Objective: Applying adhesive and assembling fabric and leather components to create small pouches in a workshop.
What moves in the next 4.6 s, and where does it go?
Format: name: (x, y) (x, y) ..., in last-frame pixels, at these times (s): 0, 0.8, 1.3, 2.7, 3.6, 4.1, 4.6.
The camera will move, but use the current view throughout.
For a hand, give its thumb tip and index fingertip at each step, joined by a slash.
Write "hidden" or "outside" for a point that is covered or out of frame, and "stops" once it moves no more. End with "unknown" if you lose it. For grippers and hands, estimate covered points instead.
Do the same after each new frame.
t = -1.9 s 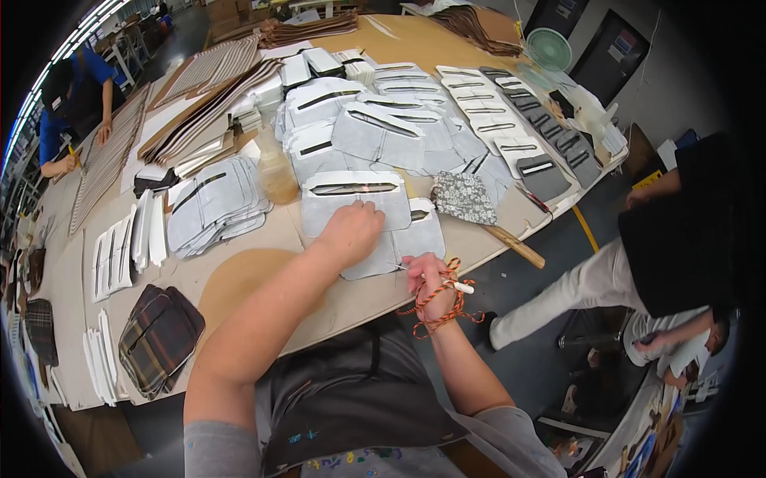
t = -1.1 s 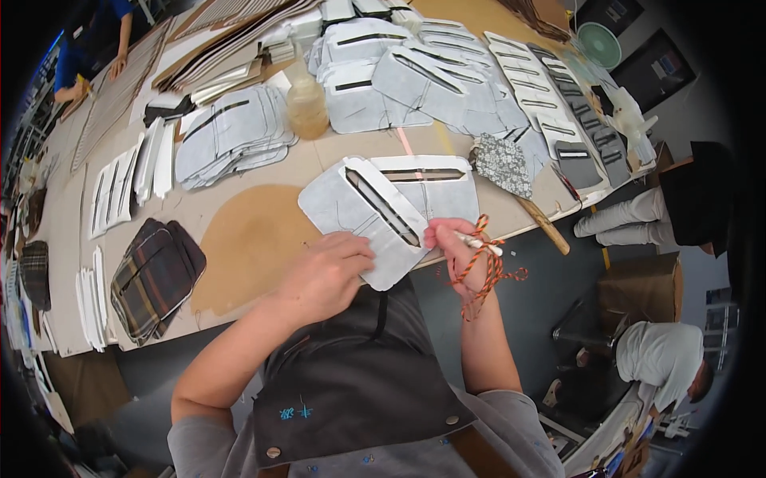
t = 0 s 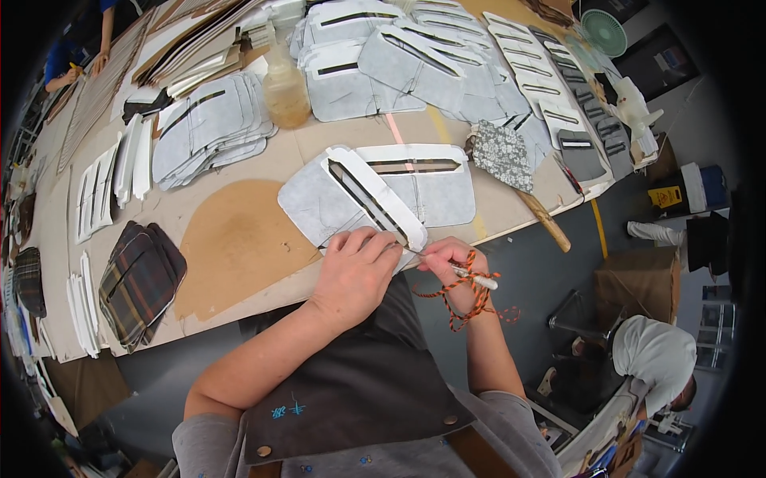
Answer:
white-handled awl with orange cord: (467, 275) (490, 268) (454, 269) (459, 255) (457, 271) (447, 288) (461, 280)
slotted plaid panel with white backing: (349, 210) (353, 210) (389, 227) (344, 209) (350, 209) stops
left hand: (391, 265)/(399, 251) (396, 273)/(406, 252) (331, 253)/(348, 253) (372, 269)/(382, 258) (381, 270)/(385, 261) (375, 273)/(384, 259) (376, 274)/(381, 262)
right hand: (431, 257)/(430, 265) (474, 244)/(461, 253) (416, 247)/(427, 226) (422, 247)/(424, 244) (422, 267)/(427, 266) (412, 271)/(419, 271) (422, 267)/(430, 268)

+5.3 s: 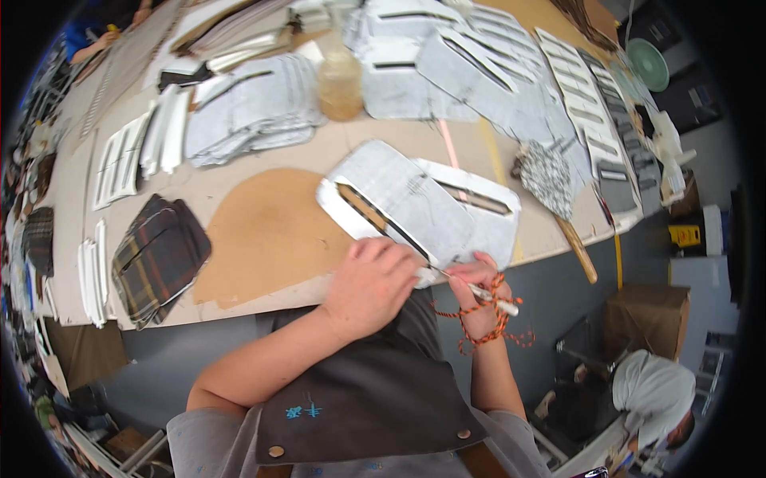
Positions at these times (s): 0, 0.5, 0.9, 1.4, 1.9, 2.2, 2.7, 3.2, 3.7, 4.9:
white-handled awl with orange cord: (482, 294) (517, 300) (534, 277) (486, 259) (487, 255) (490, 254) (552, 265) (463, 261) (450, 236) (446, 310)
slotted plaid panel with white backing: (393, 210) (398, 224) (432, 223) (385, 240) (394, 238) (397, 239) (424, 204) (419, 216) stops
left hand: (412, 282)/(420, 267) (413, 296)/(426, 281) (371, 236)/(367, 215) (307, 218)/(320, 225) (312, 219)/(324, 229) (319, 225)/(327, 229) (380, 278)/(399, 268) (390, 284)/(390, 279) stops
right hand: (451, 280)/(460, 283) (482, 268)/(487, 259) (511, 234)/(512, 235) (466, 222)/(465, 226) (468, 223)/(467, 222) (471, 223)/(471, 220) (531, 231)/(502, 218) (426, 257)/(429, 260) (420, 233)/(430, 245) (416, 293)/(424, 293)

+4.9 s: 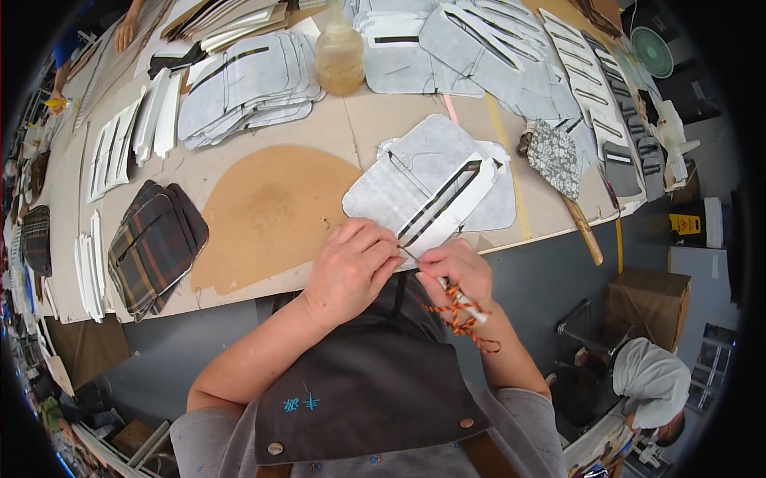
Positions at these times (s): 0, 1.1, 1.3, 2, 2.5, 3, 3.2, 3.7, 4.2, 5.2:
white-handled awl with orange cord: (452, 290) (504, 232) (501, 228) (488, 241) (503, 246) (472, 220) (470, 220) (453, 265) (481, 255) (468, 271)
slotted plaid panel with white backing: (419, 189) (237, 225) (161, 238) (147, 245) stops
slotted plaid panel with white backing: (486, 195) (486, 195) (486, 195) (445, 199) (472, 212) (459, 218) (451, 214) (457, 210) (472, 214) (408, 168)
left hand: (396, 259)/(394, 254) (180, 223)/(181, 220) (117, 252)/(121, 252) (394, 187)/(391, 165) (408, 178)/(400, 167) (394, 230)/(391, 225) (393, 232)/(393, 225) (394, 228)/(391, 225) (428, 186)/(410, 179) (400, 242)/(403, 238)
right hand: (422, 273)/(430, 273) (496, 199)/(483, 186) (490, 196)/(478, 185) (477, 212)/(475, 196) (487, 214)/(476, 195) (436, 211)/(435, 210) (433, 212)/(432, 215) (421, 250)/(428, 248) (441, 243)/(447, 240) (431, 251)/(438, 250)

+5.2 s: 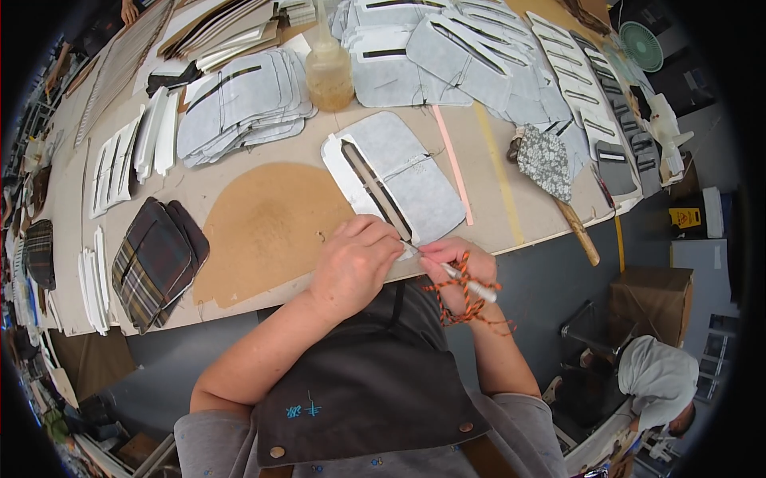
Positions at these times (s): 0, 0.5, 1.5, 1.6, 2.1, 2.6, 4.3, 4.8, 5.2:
white-handled awl with orange cord: (462, 278) (466, 279) (425, 294) (438, 290) (451, 298) (484, 261) (472, 304) (463, 307) (481, 300)
slotted plaid panel with white backing: (394, 182) (393, 181) (351, 235) (369, 233) (366, 204) (383, 230) (394, 195) stops
left hand: (395, 252)/(397, 248) (399, 253)/(402, 247) (301, 200)/(313, 210) (331, 186)/(346, 196) (359, 143)/(376, 137) (384, 266)/(410, 243) (423, 268)/(431, 256) (424, 262)/(431, 252) (423, 265)/(439, 244)
right hand: (425, 260)/(431, 259) (432, 258)/(437, 258) (396, 283)/(390, 256) (403, 282)/(397, 257) (405, 282)/(405, 269) (444, 233)/(437, 239) (447, 269)/(454, 271) (440, 272)/(449, 271) (451, 266)/(460, 267)

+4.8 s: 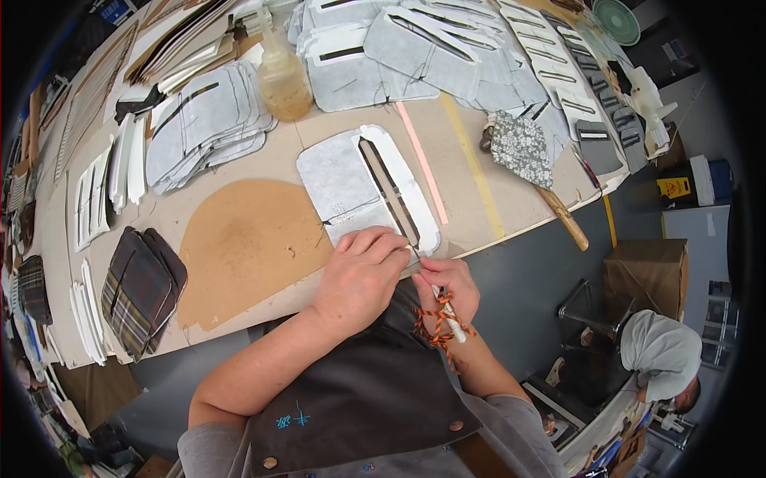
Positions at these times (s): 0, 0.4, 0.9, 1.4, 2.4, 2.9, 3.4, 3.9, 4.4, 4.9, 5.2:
white-handled awl with orange cord: (445, 308) (463, 300) (476, 294) (467, 296) (468, 211) (471, 227) (456, 223) (471, 249) (485, 226) (480, 233) (469, 232)
slotted plaid panel with white backing: (366, 197) (367, 197) (367, 196) (366, 195) (357, 202) (347, 207) (132, 298) (134, 291) stops
left hand: (400, 267)/(407, 256) (400, 270)/(414, 247) (398, 271)/(412, 249) (400, 269)/(410, 250) (274, 215)/(291, 217) (272, 220)/(259, 197) (116, 315)/(112, 312) (126, 313)/(103, 312) (354, 136)/(374, 104) (368, 103)/(388, 70) (394, 100)/(416, 71)
right hand: (419, 275)/(427, 274) (429, 268)/(439, 268) (439, 264)/(446, 266) (438, 262)/(444, 265) (435, 193)/(446, 167) (432, 207)/(441, 201) (425, 206)/(427, 199) (436, 212)/(428, 204) (476, 191)/(463, 195) (467, 198)/(459, 198) (448, 204)/(451, 202)

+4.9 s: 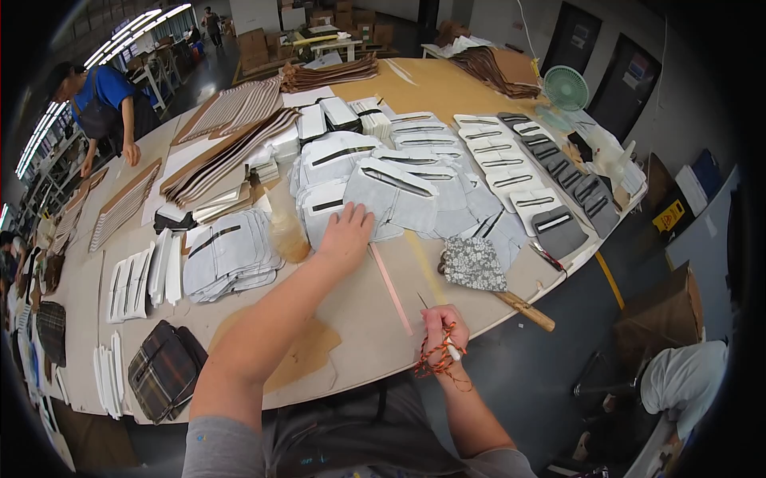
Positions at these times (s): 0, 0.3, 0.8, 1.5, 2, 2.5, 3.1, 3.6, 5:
white-handled awl with orange cord: (445, 338) (435, 339) (431, 343) (501, 306) (497, 323) (497, 322) (498, 323) (500, 324) (506, 302)
hammer with floral cloth-wrapped head: (487, 275) (487, 275) (487, 275) (485, 275) (469, 302) (468, 307) (470, 309) (471, 310) (482, 277)
bunch of white-backed slotted panels: (394, 196) (394, 196) (389, 197) (390, 198) (427, 207) (429, 206) (429, 204) (429, 203) (374, 223)
left hand: (354, 243)/(368, 214) (373, 240)/(388, 213) (400, 231)/(411, 211) (412, 203)/(412, 202) (456, 250)/(463, 218) (458, 244)/(480, 233) (438, 240)/(446, 208) (431, 224)/(440, 213) (380, 246)/(375, 246)
right hand: (431, 312)/(425, 314) (415, 319)/(417, 317) (410, 321)/(413, 317) (489, 298)/(497, 282) (486, 314)/(487, 304) (478, 316)/(485, 306) (482, 320)/(488, 306) (486, 317)/(489, 306) (501, 288)/(503, 273)

